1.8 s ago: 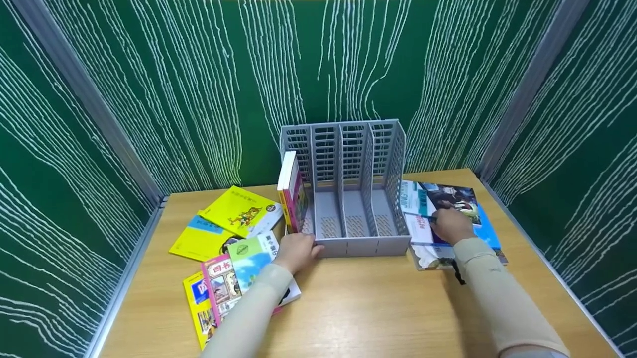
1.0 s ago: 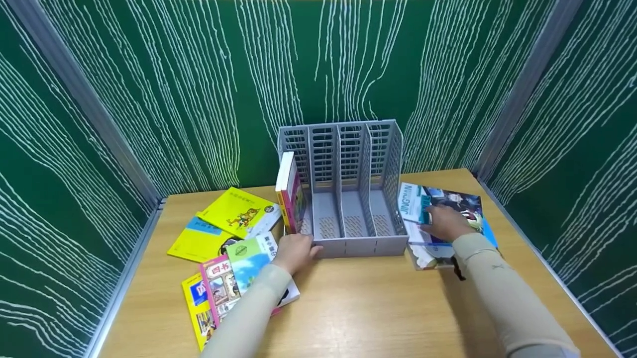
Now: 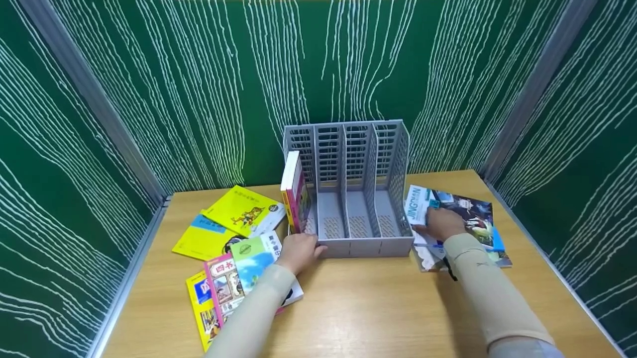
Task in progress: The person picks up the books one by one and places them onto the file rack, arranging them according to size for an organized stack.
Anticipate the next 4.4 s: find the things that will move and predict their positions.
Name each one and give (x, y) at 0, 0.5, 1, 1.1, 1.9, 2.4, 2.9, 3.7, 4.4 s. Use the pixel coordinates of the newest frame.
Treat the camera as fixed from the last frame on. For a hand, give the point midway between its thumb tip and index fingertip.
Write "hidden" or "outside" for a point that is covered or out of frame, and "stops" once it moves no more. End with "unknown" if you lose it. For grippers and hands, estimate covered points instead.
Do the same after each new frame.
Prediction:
teal and white book with dark illustrated cover: (450, 214) (452, 214) (452, 214) (452, 214) (454, 216) (459, 221) (461, 221) (443, 186) (442, 179)
right hand: (435, 220) (437, 219) (436, 219) (437, 220) (441, 222) (443, 225) (445, 221) (457, 188) (468, 170)

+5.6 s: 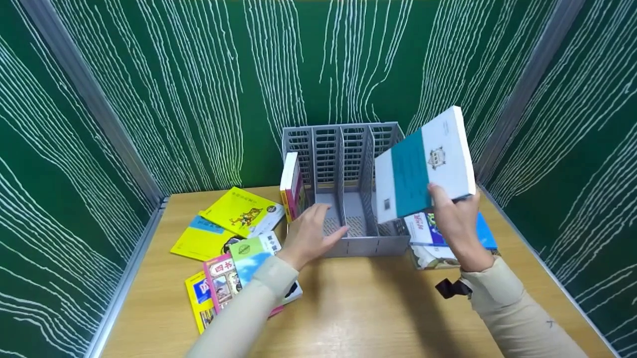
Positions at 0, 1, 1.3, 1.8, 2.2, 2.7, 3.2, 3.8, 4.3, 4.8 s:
teal and white book with dark illustrated cover: (423, 167) (379, 195) (372, 196) (356, 188) (339, 170) (312, 157) (314, 162) (319, 171) (322, 176) (328, 185)
left hand: (354, 215) (369, 213) (366, 207) (350, 205) (337, 197) (330, 186) (334, 187) (343, 203) (341, 204) (346, 210)
right hand: (452, 171) (411, 200) (401, 202) (388, 204) (382, 215) (379, 233) (385, 240) stops

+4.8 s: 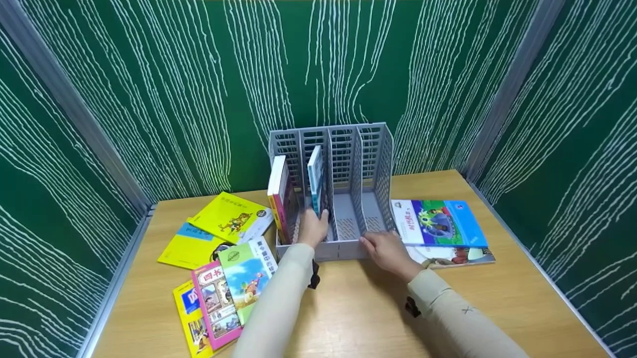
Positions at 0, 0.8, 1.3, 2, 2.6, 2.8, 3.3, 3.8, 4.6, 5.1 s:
left hand: (337, 212) (323, 195) (325, 195) (324, 203) (329, 225) (328, 235) (327, 248) stops
right hand: (377, 243) (376, 242) (377, 242) (377, 242) (397, 220) (410, 217) (421, 224) (421, 230) (422, 235) (421, 241)

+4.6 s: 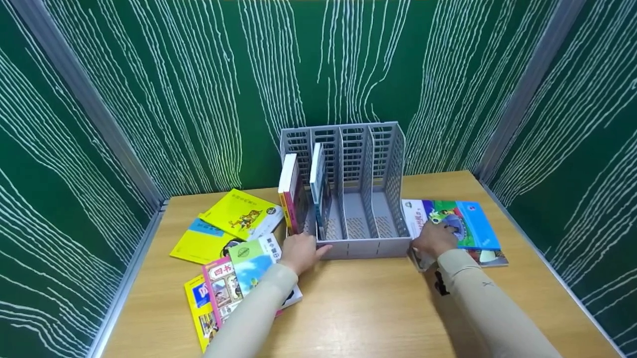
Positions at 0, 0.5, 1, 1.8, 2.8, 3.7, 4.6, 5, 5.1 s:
blue and white book with colorful cover: (450, 225) (451, 226) (457, 227) (456, 225) (438, 196) (427, 191) (419, 181) (411, 184) (407, 184)
left hand: (335, 250) (334, 249) (335, 250) (335, 249) (336, 248) (335, 249) (335, 221) (340, 210) (343, 209)
right hand: (432, 236) (432, 242) (441, 244) (442, 227) (454, 194) (457, 184) (460, 172) (453, 173) (450, 174)

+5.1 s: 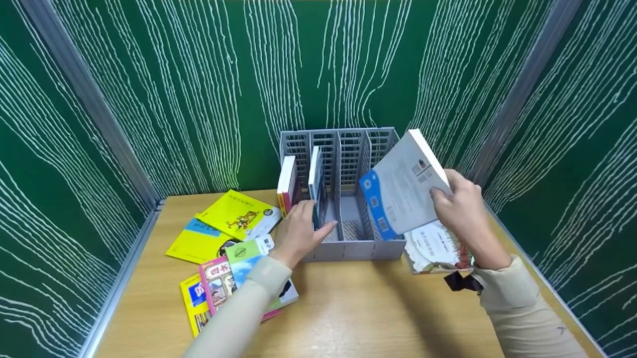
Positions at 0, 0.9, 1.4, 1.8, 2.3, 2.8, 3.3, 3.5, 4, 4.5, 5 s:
blue and white book with colorful cover: (404, 186) (382, 197) (376, 203) (370, 205) (369, 202) (359, 185) (332, 170) (318, 172) (316, 177) (320, 182) (328, 187)
left hand: (340, 210) (386, 225) (386, 222) (383, 214) (381, 209) (363, 203) (339, 193) (334, 193) (331, 195) (337, 201) (343, 204)
right hand: (445, 179) (429, 195) (421, 203) (414, 204) (412, 195) (416, 190) (388, 221) (382, 229) (379, 237) (381, 242) (380, 243)

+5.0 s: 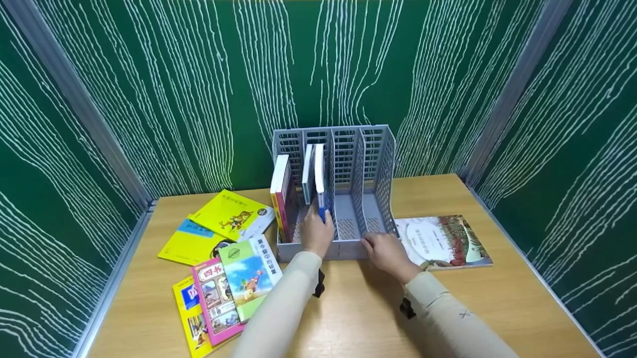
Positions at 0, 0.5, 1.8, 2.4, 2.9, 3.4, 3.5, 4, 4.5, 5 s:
left hand: (337, 203) (338, 202) (335, 218) (326, 217) (328, 235) (324, 248) stops
right hand: (376, 241) (375, 241) (376, 242) (378, 233) (414, 225) (427, 250) (427, 254) (426, 259) (426, 262) (429, 265)

